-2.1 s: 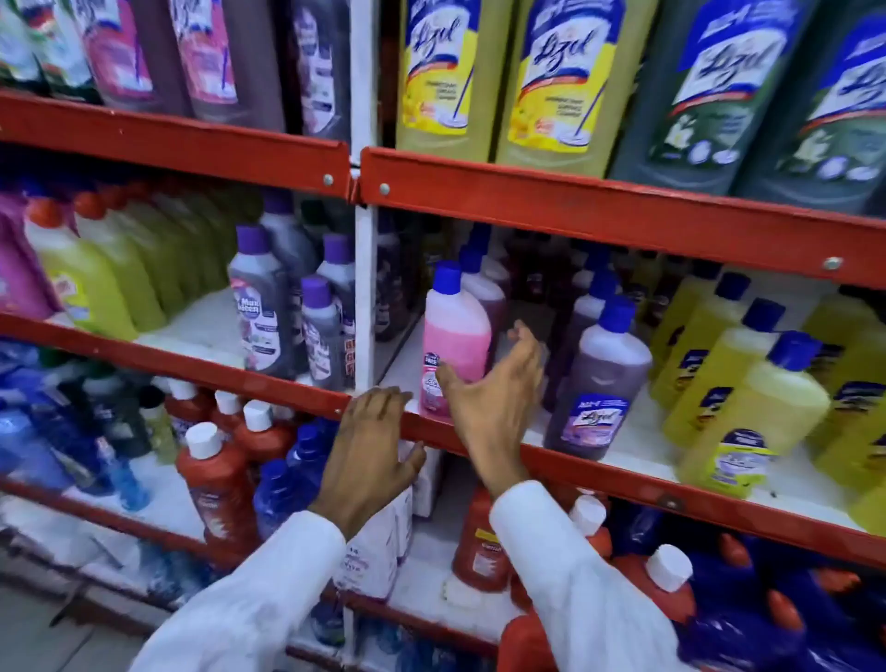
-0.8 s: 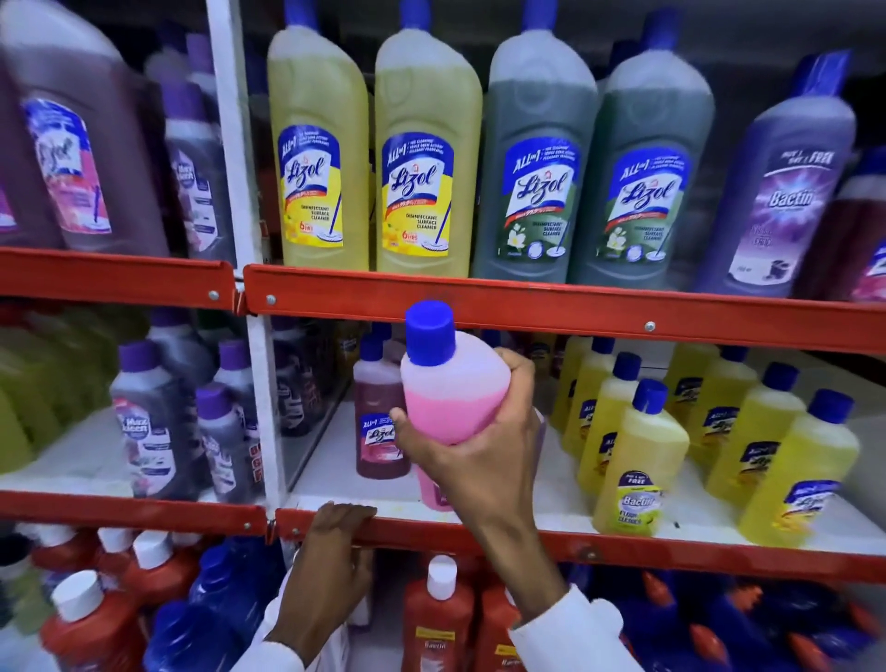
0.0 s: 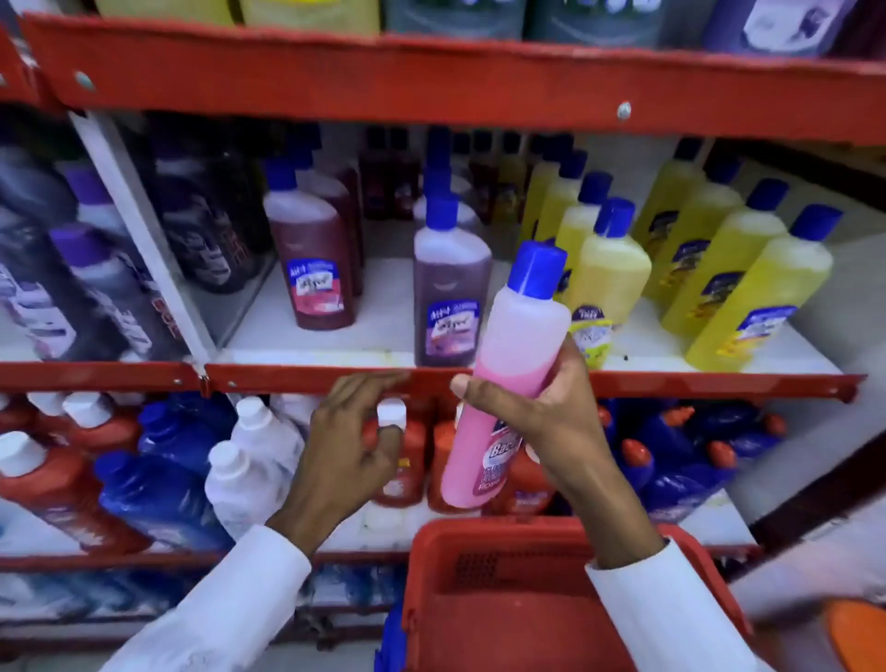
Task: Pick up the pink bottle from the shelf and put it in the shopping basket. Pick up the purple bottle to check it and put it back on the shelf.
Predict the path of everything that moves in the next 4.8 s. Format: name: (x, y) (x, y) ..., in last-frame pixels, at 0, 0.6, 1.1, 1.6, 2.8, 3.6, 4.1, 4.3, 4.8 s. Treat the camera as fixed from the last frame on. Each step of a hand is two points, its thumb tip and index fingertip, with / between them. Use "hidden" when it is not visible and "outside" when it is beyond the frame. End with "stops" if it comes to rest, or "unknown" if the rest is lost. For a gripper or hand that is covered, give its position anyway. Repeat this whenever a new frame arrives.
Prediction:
pink bottle with blue cap: (505, 381) (518, 566) (500, 590) (500, 607) stops
purple Lizol bottle: (450, 291) (450, 291) (450, 291) (450, 291) (487, 287) (511, 244) (469, 274) (449, 289) (452, 290)
left hand: (387, 433)/(411, 378) (516, 609)/(503, 563) (488, 614)/(480, 595) (458, 496)/(472, 475) (400, 410)/(403, 363) (400, 407)/(403, 363) (403, 405)/(406, 359) (401, 404)/(406, 359) (406, 398)/(403, 359)
right hand: (458, 389)/(507, 334) (504, 597)/(520, 540) (506, 608)/(498, 575) (506, 436)/(506, 428) (501, 258)/(439, 196) (453, 249)/(569, 203) (413, 265)/(497, 249) (400, 285)/(477, 260) (406, 293)/(482, 256)

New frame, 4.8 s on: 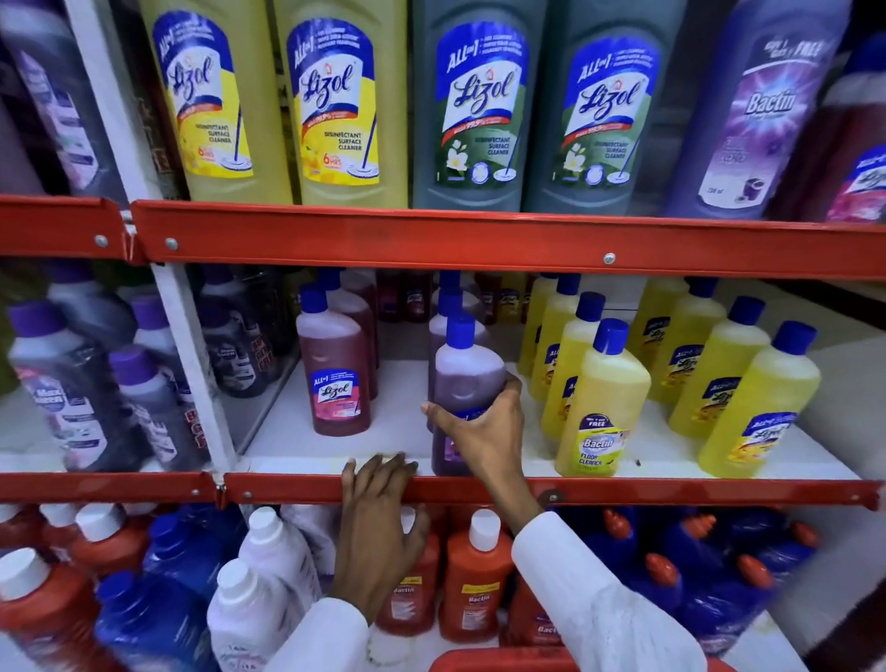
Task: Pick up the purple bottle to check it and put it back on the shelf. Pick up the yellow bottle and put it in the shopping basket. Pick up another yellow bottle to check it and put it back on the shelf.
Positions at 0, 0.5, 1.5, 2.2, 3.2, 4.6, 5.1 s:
yellow Bactin bottle: (602, 405) (600, 399) (714, 384) (690, 410) outside hidden hidden
yellow Lizol bottle: (759, 405) (759, 405) (759, 405) (759, 405) (759, 405) (763, 403) (885, 420)
left hand: (422, 511)/(418, 468) (534, 509)/(536, 467) (543, 520)/(551, 479) (594, 532)/(578, 477) outside (671, 513)/(658, 466) (657, 517)/(659, 474)
right hand: (423, 405)/(492, 368) (561, 413)/(647, 395) (739, 371)/(712, 341) (664, 400)/(746, 364) outside (742, 406)/(778, 393) outside/(827, 360)

